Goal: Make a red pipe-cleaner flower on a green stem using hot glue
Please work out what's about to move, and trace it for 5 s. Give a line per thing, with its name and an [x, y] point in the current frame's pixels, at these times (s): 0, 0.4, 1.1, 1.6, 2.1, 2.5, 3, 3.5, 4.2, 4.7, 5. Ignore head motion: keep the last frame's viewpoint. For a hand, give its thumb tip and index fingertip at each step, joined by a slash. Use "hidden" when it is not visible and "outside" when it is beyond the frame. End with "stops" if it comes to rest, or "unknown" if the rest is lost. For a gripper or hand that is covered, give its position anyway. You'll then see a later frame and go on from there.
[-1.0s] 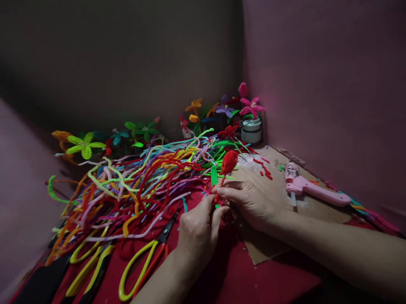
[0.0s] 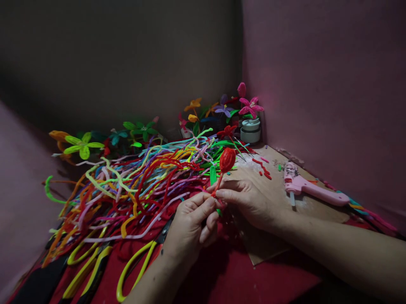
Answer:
left hand: [217, 197]/[219, 206] [215, 199]/[220, 207] [223, 210]/[218, 203] [214, 201]/[219, 203] [215, 196]/[217, 205] [216, 197]/[221, 208] [218, 206]/[219, 201] [214, 197]/[215, 206] [217, 198]/[222, 206] [214, 208]/[218, 205] [217, 201]/[221, 206]
right hand: [216, 194]/[215, 196] [217, 194]/[219, 208] [217, 191]/[218, 194] [214, 197]/[212, 198] [217, 195]/[213, 196] [219, 194]/[220, 199] [217, 195]/[216, 197] [216, 193]/[214, 200] [218, 194]/[216, 200] [216, 196]/[213, 200] [214, 195]/[207, 196]

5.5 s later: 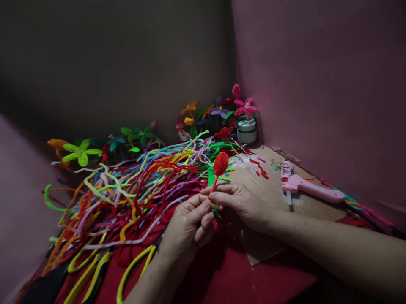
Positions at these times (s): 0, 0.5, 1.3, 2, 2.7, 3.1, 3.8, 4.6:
red pipe-cleaner flower on a stem: [219, 171] [222, 171] [219, 204] [231, 210] [234, 154] [230, 158] [230, 164] [223, 165]
left hand: [211, 200]/[213, 206] [214, 200]/[221, 196] [189, 190]/[191, 189] [210, 199]/[212, 208] [222, 215]/[223, 222] [203, 191]/[208, 197] [221, 195]/[223, 192] [213, 193]/[216, 200]
right hand: [211, 194]/[202, 197] [214, 194]/[211, 198] [221, 193]/[211, 192] [222, 198]/[212, 194] [225, 172]/[223, 179] [220, 177]/[220, 186] [219, 182]/[220, 194] [214, 191]/[211, 197]

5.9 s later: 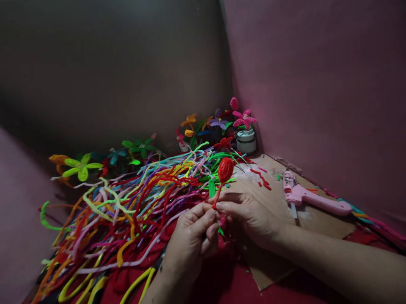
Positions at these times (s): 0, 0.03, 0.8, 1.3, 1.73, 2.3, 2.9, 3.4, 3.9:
left hand: [216, 208]/[216, 216] [216, 208]/[215, 217] [215, 219]/[220, 213] [216, 210]/[217, 220] [217, 209]/[222, 221] [221, 218]/[219, 203] [215, 215]/[219, 215] [216, 209]/[218, 218] [219, 211]/[221, 214]

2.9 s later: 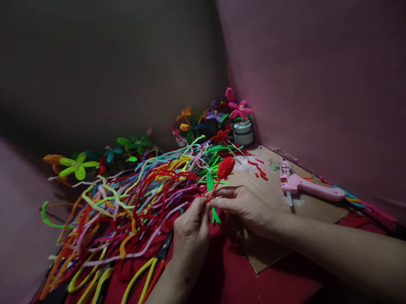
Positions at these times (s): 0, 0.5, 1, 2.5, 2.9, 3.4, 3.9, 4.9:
red pipe-cleaner flower on a stem: [222, 174] [218, 170] [221, 168] [221, 170] [218, 171] [218, 169] [219, 171] [225, 166]
left hand: [212, 206]/[216, 206] [213, 200]/[214, 209] [216, 202]/[218, 206] [218, 209]/[219, 205] [214, 202]/[214, 215] [214, 202]/[219, 214] [213, 203]/[213, 211] [207, 200]/[203, 192]
right hand: [211, 203]/[208, 201] [214, 201]/[212, 202] [215, 196]/[214, 197] [215, 197]/[215, 202] [211, 203]/[209, 203] [215, 201]/[213, 205] [211, 203]/[209, 203] [218, 192]/[217, 194]

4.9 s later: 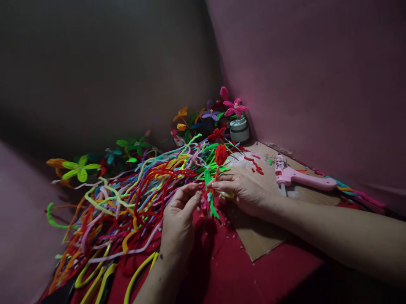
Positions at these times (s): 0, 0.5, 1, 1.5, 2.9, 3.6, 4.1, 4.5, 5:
red pipe-cleaner flower on a stem: [219, 161] [219, 164] [222, 160] [227, 156] stops
left hand: [203, 194]/[199, 187] [204, 198]/[199, 193] [207, 197]/[199, 189] [208, 198]/[206, 194] [210, 197]/[208, 194] [209, 199]/[208, 196] [208, 197]/[210, 195] [210, 196]/[215, 201] [209, 197]/[217, 206]
right hand: [213, 186]/[212, 188] [212, 189]/[213, 191] [220, 183]/[216, 183] [227, 174]/[223, 174] [226, 172]/[223, 171] [225, 185]/[219, 185] [224, 180]/[216, 182] stops

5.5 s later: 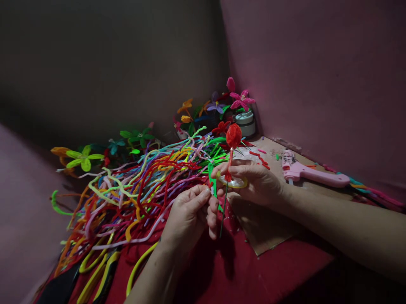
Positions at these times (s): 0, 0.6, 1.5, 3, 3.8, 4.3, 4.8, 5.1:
red pipe-cleaner flower on a stem: [232, 148] [232, 148] [229, 161] [221, 155] [222, 154] [224, 161] [220, 158] [218, 157]
yellow and white thread spool: [233, 182] [234, 181] hidden [229, 190] [229, 190] [232, 191] [234, 193] [236, 194]
left hand: [212, 191]/[216, 202] [215, 195]/[214, 193] [219, 197]/[221, 197] [210, 188]/[205, 185] [204, 185]/[196, 175] [216, 197]/[219, 196] [215, 188]/[212, 199] [214, 188]/[213, 196]
right hand: [230, 170]/[224, 171] [230, 170]/[224, 172] [213, 189]/[213, 190] [217, 180]/[215, 184] [217, 181]/[217, 184] [214, 188]/[214, 191] [215, 189]/[214, 192] [217, 189]/[214, 186]

